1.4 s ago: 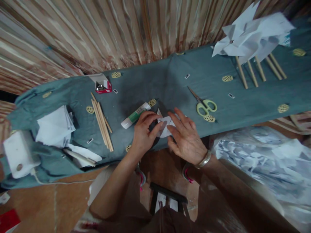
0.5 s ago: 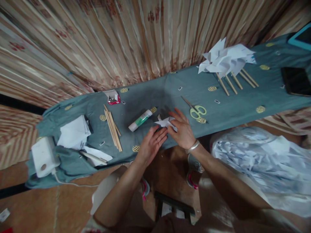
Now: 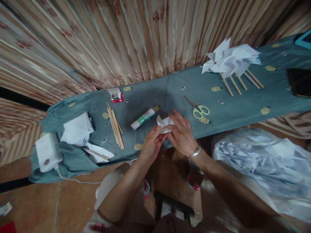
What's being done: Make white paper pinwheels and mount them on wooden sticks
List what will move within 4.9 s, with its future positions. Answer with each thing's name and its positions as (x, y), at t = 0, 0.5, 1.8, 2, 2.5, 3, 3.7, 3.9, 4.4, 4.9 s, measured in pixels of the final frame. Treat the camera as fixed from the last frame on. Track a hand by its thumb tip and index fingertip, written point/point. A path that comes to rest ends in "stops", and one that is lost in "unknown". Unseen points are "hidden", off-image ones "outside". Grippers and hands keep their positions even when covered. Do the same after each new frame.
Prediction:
white paper pinwheel: (165, 124) (158, 128) (157, 128) (155, 128) (150, 128) (147, 128) (139, 129) (121, 122) (88, 121) (94, 120)
left hand: (161, 126)/(163, 127) (160, 128)/(157, 123) (156, 129)/(152, 120) (155, 131)/(150, 120) (149, 132)/(146, 120) (147, 133)/(145, 121) (136, 132)/(134, 120) (118, 125)/(114, 116) (86, 123)/(81, 117) (91, 122)/(87, 117)
right hand: (170, 131)/(166, 129) (159, 143)/(158, 129) (171, 120)/(177, 105) (174, 113)/(175, 105) (160, 114)/(160, 112) (143, 133)/(145, 132) (142, 116)/(143, 115) (134, 102)/(133, 102) (114, 98)/(114, 97) (113, 99)/(114, 96)

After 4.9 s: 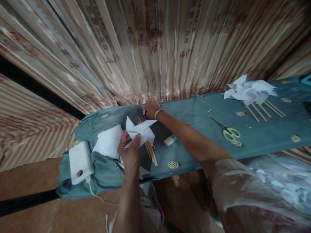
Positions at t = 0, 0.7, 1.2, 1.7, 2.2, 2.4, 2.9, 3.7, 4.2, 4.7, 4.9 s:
white paper pinwheel: (140, 132) (143, 132) (141, 132) (161, 134) (184, 134) (187, 135) (189, 135) (190, 136) (200, 140) (203, 141) (203, 141)
small metal thumbtack: hidden hidden hidden hidden hidden hidden (203, 134) (205, 136) (206, 146) stops
left hand: (140, 134)/(134, 128) (142, 134)/(136, 128) (141, 134)/(135, 128) (161, 136)/(154, 129) (184, 136)/(175, 127) (188, 137)/(178, 127) (190, 137)/(179, 128) (190, 138)/(179, 128) (201, 141)/(192, 130) (206, 144)/(195, 132) (206, 144)/(196, 132)
right hand: (146, 113)/(145, 110) (145, 113)/(145, 110) (144, 109)/(145, 104) (199, 133)/(197, 135) (206, 139)/(201, 138) (205, 138)/(203, 138) (204, 136)/(204, 138) (207, 140)/(206, 142) (208, 147)/(208, 150) stops

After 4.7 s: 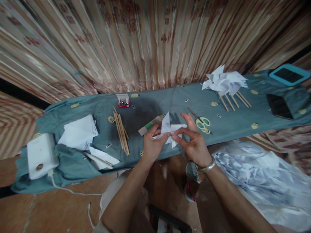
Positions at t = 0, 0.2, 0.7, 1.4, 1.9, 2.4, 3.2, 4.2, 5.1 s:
white paper pinwheel: (170, 131) (170, 131) (170, 131) (171, 132) (169, 134) (169, 134) (173, 139) stops
left hand: (171, 133)/(165, 122) (171, 133)/(166, 122) (171, 133)/(165, 122) (172, 134)/(166, 122) (173, 136)/(166, 122) (172, 136)/(166, 123) (175, 142)/(173, 131) (175, 141)/(172, 140) (175, 140)/(171, 141)
right hand: (172, 136)/(174, 138) (173, 136)/(174, 138) (172, 136)/(174, 138) (173, 136)/(174, 138) (172, 136)/(174, 139) (172, 136)/(173, 139) (176, 142)/(174, 132) stops

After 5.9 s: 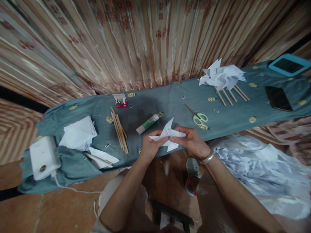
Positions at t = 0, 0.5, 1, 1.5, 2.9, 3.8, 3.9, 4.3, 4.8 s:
white paper pinwheel: (169, 136) (167, 138) (169, 135) (171, 135) (171, 139) (176, 146) (177, 145) (179, 143) (180, 143)
wooden stick: hidden hidden hidden hidden (121, 128) (169, 144) (171, 144) (174, 141) (175, 137)
left hand: (170, 138)/(167, 136) (170, 140)/(166, 137) (131, 124)/(132, 122) (119, 127)/(119, 123) (122, 128)/(123, 127) (176, 141)/(175, 140) (176, 141)/(176, 139) (177, 140)/(176, 142) (177, 142)/(176, 138)
right hand: (169, 140)/(171, 138) (168, 142)/(169, 141) (170, 136)/(169, 134) (172, 137)/(170, 134) (173, 141)/(172, 141) (181, 147)/(177, 143) (183, 146)/(179, 141) (185, 142)/(181, 139) (187, 143)/(183, 138)

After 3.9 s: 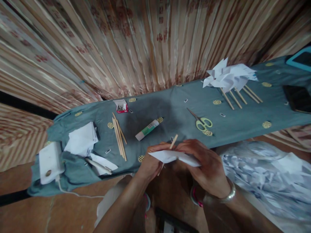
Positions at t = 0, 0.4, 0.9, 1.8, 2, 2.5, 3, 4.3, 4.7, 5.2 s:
white paper pinwheel: (174, 157) (177, 155) (178, 154) (178, 152) (178, 153) (179, 153) (180, 146) (185, 137) (180, 139) (176, 141)
wooden stick: (168, 155) (173, 151) (174, 146) (178, 144) (179, 145) (180, 144) hidden (156, 140) (157, 127) (157, 127)
small metal thumbtack: hidden hidden hidden hidden hidden hidden (181, 145) hidden (181, 139) (176, 141)
left hand: (174, 151)/(174, 149) (175, 150)/(175, 152) (176, 152)/(175, 147) (176, 153)/(171, 153) (176, 154)/(171, 153) (177, 155)/(172, 155) (175, 155)/(171, 156) (161, 131)/(163, 121) (178, 139)/(177, 138) (178, 140)/(174, 142)
right hand: (180, 158)/(176, 152) (182, 154)/(178, 151) (185, 154)/(180, 150) (186, 152)/(179, 148) (186, 152)/(181, 148) (187, 151)/(182, 148) (184, 146)/(184, 146) (187, 136)/(185, 134) (182, 140)/(181, 138) (178, 141)/(178, 141)

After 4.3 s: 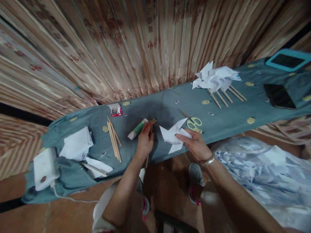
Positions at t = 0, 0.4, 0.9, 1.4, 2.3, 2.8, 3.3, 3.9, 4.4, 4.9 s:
white paper pinwheel: (175, 136) (171, 139) (167, 140) (167, 139) (163, 139) (163, 139) (158, 133) stops
wooden stick: (149, 141) (147, 129) stops
small metal thumbtack: hidden (171, 139) (167, 140) (167, 139) (164, 138) (163, 139) hidden hidden hidden hidden
left hand: (154, 132)/(156, 123) (168, 138)/(168, 138) (168, 140)/(165, 141) (168, 139)/(165, 140) (164, 137)/(163, 139) (165, 137)/(163, 139) (158, 133)/(157, 133) stops
right hand: (176, 135)/(175, 134) (172, 139)/(171, 137) (168, 140)/(169, 141) (167, 140)/(171, 136) (166, 140)/(165, 138) (164, 141)/(165, 142) (176, 129)/(175, 128) (158, 144)/(156, 144) (159, 138)/(159, 140) (160, 137)/(159, 138)

